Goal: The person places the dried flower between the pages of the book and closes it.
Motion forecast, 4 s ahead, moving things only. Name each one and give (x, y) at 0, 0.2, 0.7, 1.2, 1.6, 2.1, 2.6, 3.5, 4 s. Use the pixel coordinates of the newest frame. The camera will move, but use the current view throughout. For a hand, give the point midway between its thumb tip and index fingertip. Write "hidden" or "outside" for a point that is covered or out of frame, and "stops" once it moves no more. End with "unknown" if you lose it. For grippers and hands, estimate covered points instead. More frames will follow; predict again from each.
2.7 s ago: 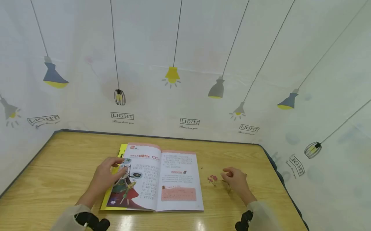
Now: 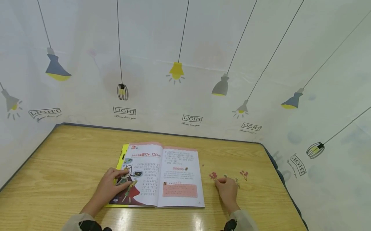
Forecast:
pink dried flower sprig: (213, 176) (213, 176) (214, 176) (214, 177) (215, 176) (216, 176) (217, 177) (210, 171) (198, 169)
right hand: (215, 178) (215, 179) (216, 178) (216, 178) (215, 178) (215, 178) (217, 178) (210, 173) (199, 171)

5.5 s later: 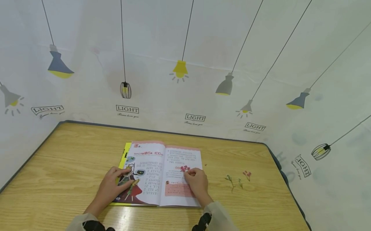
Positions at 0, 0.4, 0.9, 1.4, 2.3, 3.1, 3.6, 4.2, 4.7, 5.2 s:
right hand: (187, 171) (187, 171) (186, 171) (187, 170) (200, 170) stops

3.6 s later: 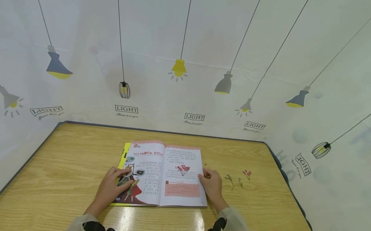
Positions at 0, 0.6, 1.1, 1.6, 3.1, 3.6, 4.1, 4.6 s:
right hand: (201, 169) (201, 168) (201, 168) (201, 168) (202, 164) (201, 161) (198, 158) (194, 155)

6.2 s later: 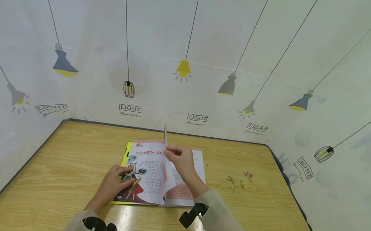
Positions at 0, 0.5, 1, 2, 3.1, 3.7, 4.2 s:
left hand: (138, 171) (136, 167) (128, 157) (134, 152) (133, 161) stops
right hand: (166, 148) (155, 149) (145, 152) (132, 163) (131, 165) (146, 168) (167, 166)

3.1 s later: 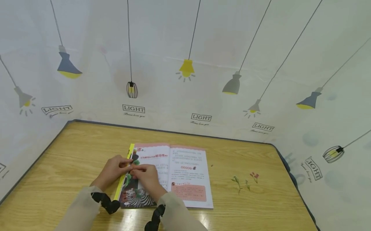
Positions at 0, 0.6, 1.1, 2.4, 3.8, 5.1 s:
right hand: (135, 166) (150, 168) (171, 167) (239, 178) (239, 185) (238, 186)

